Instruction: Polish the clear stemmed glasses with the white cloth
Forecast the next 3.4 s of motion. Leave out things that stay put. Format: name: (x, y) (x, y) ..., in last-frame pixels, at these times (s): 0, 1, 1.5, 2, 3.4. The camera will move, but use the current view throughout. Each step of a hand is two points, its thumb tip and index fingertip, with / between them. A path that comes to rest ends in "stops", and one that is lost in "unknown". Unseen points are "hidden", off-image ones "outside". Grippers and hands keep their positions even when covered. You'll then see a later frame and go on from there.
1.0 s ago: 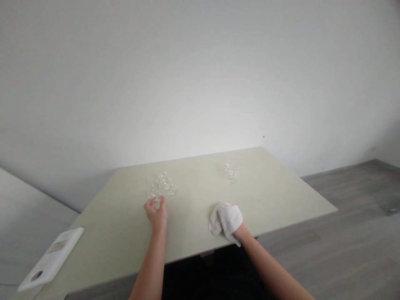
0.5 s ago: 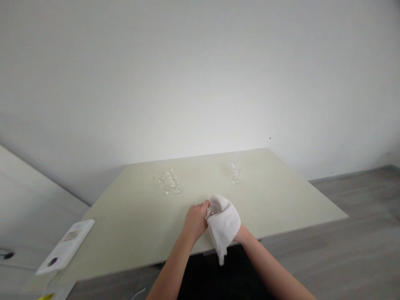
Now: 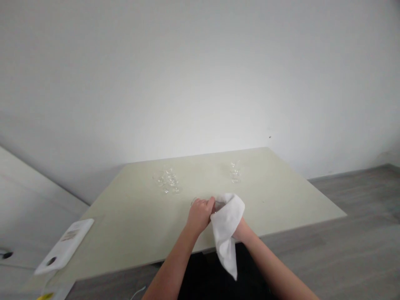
white cloth: (227, 227) (227, 219) (230, 218) hidden (237, 220)
clear stemmed glass: (217, 206) (218, 209) (221, 207) (220, 208) (224, 214)
left hand: (212, 207)/(214, 206) (220, 212)/(221, 208) (218, 208)/(219, 204) (218, 207)/(218, 205) (221, 218)/(222, 211)

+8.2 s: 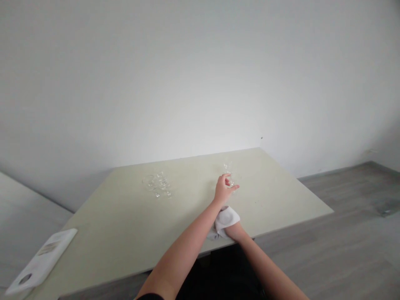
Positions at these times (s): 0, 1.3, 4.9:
white cloth: hidden (223, 216) (221, 228)
clear stemmed glass: (166, 188) (205, 204) (211, 219)
left hand: (238, 186)/(230, 176) (201, 203)/(200, 201) (211, 220)/(213, 215)

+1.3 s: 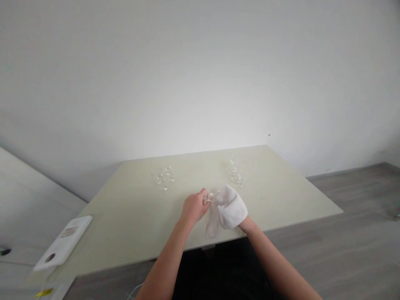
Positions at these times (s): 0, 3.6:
white cloth: (229, 211) (228, 222)
clear stemmed glass: (213, 197) (220, 212)
left hand: (208, 197)/(206, 196) (218, 214)/(220, 209)
right hand: (218, 206)/(217, 198) (224, 217)/(221, 211)

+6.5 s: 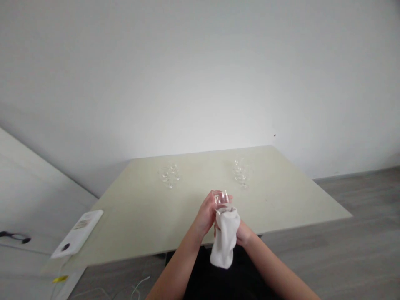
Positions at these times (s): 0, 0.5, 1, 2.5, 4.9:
white cloth: (225, 235) (224, 234) (225, 249) (228, 215) (225, 224)
clear stemmed glass: (222, 202) (220, 201) (220, 209) (228, 165) (229, 169)
clear stemmed glass: (168, 178) (168, 178) (168, 178) (168, 178) (216, 210)
left hand: (213, 195)/(224, 194) (219, 203)/(224, 191) (225, 218)/(228, 197) (234, 164)/(226, 157) (214, 210)/(214, 208)

